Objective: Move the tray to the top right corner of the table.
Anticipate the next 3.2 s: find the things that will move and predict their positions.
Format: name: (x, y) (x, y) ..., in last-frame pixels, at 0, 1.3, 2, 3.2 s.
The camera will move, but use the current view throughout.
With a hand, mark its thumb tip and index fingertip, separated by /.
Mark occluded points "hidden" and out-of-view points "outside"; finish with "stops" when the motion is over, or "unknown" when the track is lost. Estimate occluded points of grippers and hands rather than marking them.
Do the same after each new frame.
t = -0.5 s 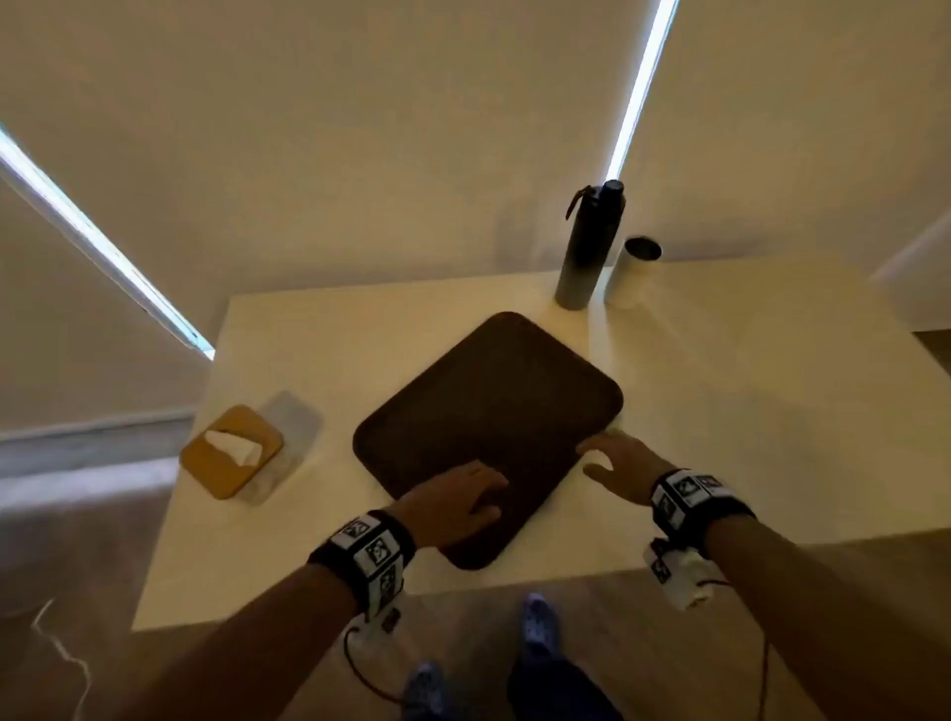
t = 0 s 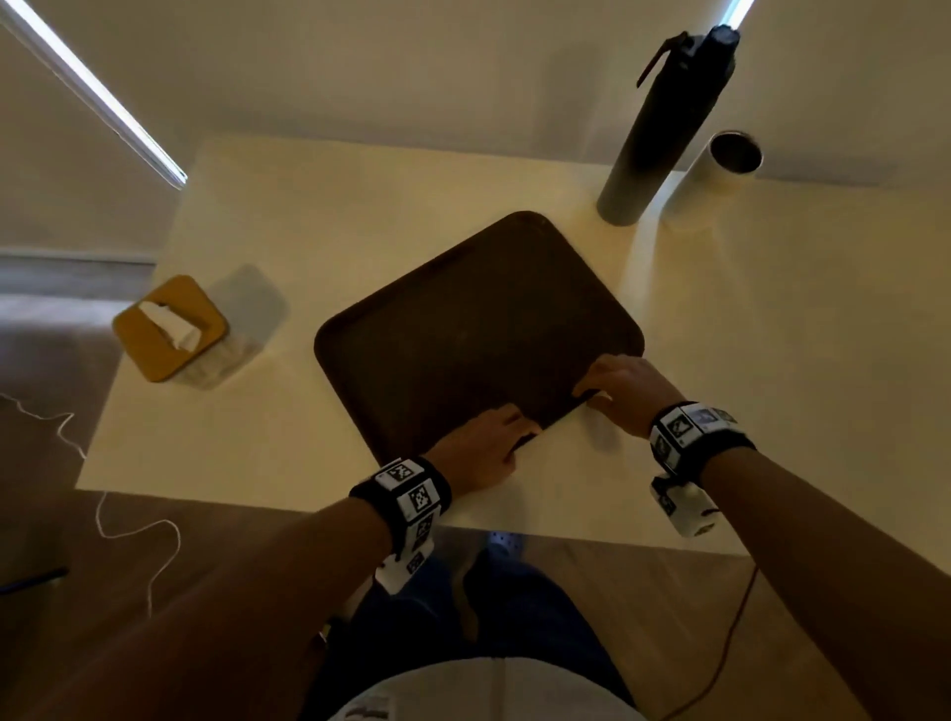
dark brown tray: (478, 346) (431, 315) (440, 245) (431, 228)
left hand: (512, 455)/(537, 430) (345, 413)/(296, 338) (350, 331)/(308, 271) (310, 321)/(296, 273)
right hand: (591, 403)/(575, 394) (514, 417)/(579, 366) (517, 344)/(566, 298) (471, 315)/(505, 263)

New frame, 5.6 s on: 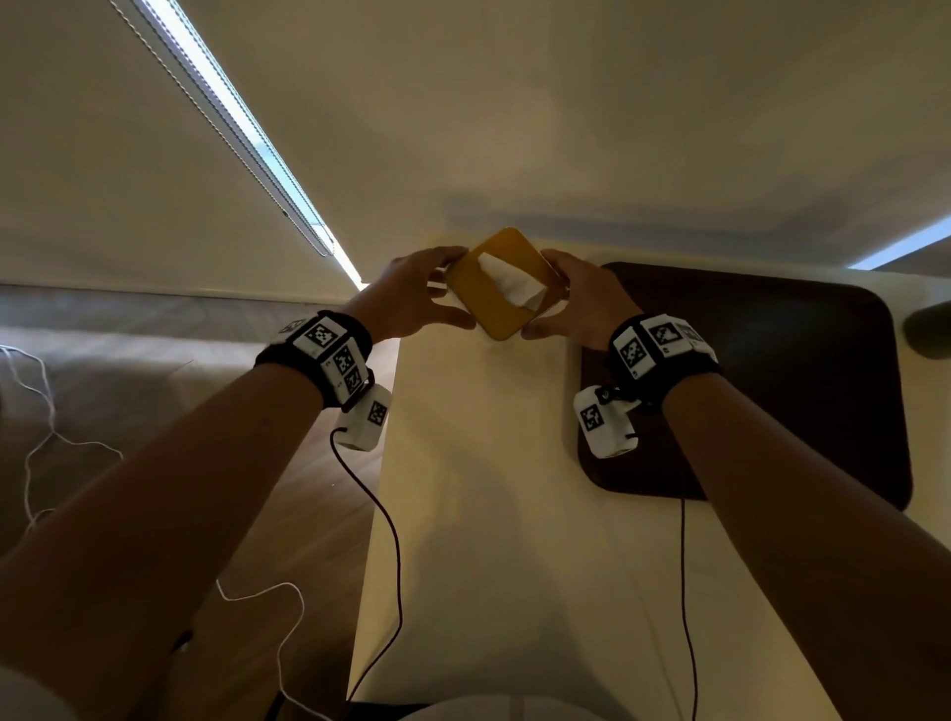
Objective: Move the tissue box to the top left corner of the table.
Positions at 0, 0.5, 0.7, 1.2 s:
left hand: (471, 327)/(465, 259) (461, 324)/(484, 246) (464, 322)/(485, 250) (473, 337)/(459, 267)
right hand: (519, 335)/(545, 255) (477, 357)/(551, 297) (481, 342)/(552, 292) (518, 342)/(538, 266)

